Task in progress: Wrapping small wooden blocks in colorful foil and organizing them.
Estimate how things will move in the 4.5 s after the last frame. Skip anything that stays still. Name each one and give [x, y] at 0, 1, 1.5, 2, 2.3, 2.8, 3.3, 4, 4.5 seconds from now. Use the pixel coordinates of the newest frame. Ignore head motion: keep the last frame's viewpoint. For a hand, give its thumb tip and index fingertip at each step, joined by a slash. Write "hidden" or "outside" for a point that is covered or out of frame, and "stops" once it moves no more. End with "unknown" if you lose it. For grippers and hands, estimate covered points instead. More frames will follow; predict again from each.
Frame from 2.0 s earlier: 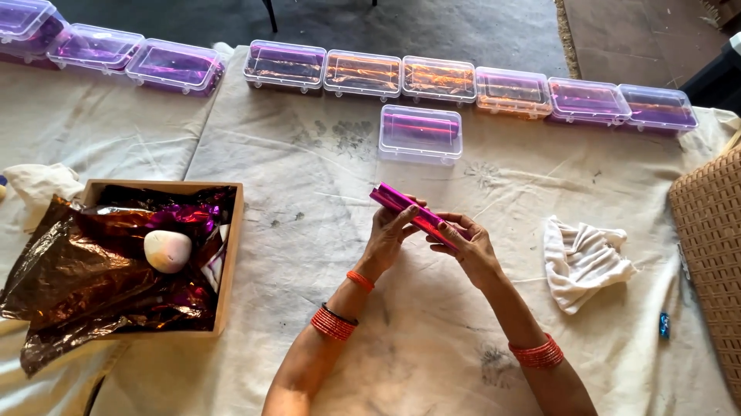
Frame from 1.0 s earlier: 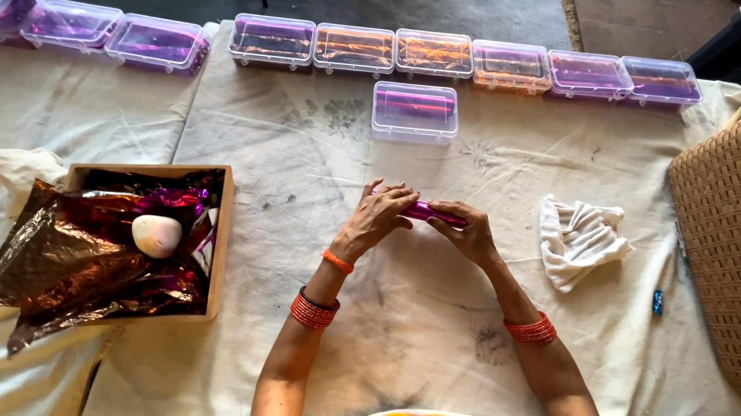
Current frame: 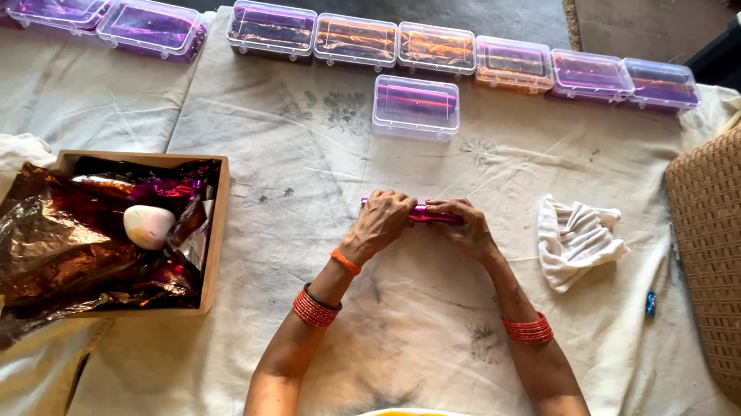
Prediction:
magenta foil-wrapped block: [413, 211] [414, 216] [415, 217] [410, 185] [409, 185] [413, 177] stops
clear plastic lidded box: [416, 107] [408, 119] [410, 167] [415, 173] [421, 179] [421, 174] [423, 168] stops
left hand: [414, 220]/[410, 208] [412, 214]/[412, 211] [410, 215]/[413, 210] [403, 177]/[402, 177] [409, 186]/[403, 177] [412, 176]/[410, 166] [409, 174]/[415, 162] [406, 172]/[411, 172] [406, 164]/[405, 175]
right hand: [433, 226]/[431, 207] [442, 137]/[443, 131] [462, 160]/[456, 158] [463, 158]/[461, 151] [464, 152]/[467, 147] [464, 158]/[465, 153] [465, 163]/[464, 157] [463, 164]/[462, 158] [463, 170]/[462, 165]

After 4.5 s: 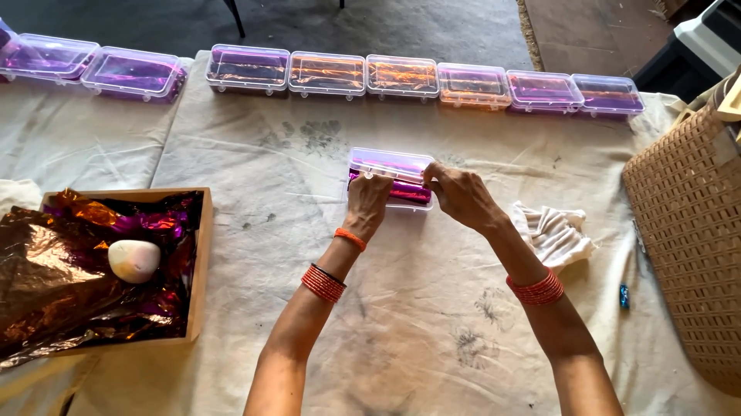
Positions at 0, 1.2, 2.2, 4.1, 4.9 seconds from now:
magenta foil-wrapped block: [390, 188] [390, 185] [394, 146] stops
clear plastic lidded box: [390, 179] [393, 173] [386, 165] [391, 135] [391, 135]
left hand: [379, 181]/[378, 191] [387, 185]/[402, 178] [376, 248]/[380, 237] [378, 257]/[381, 250] [375, 259]/[379, 250]
right hand: [429, 182]/[428, 177] [429, 183]/[427, 179] [416, 191]/[405, 176] outside outside

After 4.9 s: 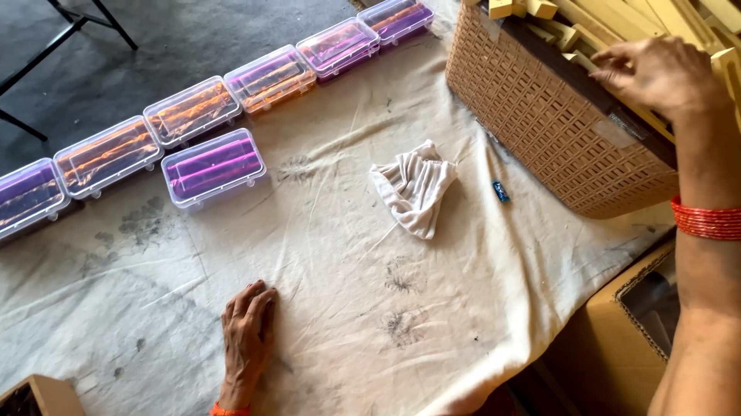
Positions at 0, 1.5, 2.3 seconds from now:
left hand: [272, 303]/[271, 291] [278, 306]/[276, 291] [334, 279]/[352, 282]
right hand: [605, 79]/[608, 55] outside [473, 16]/outside

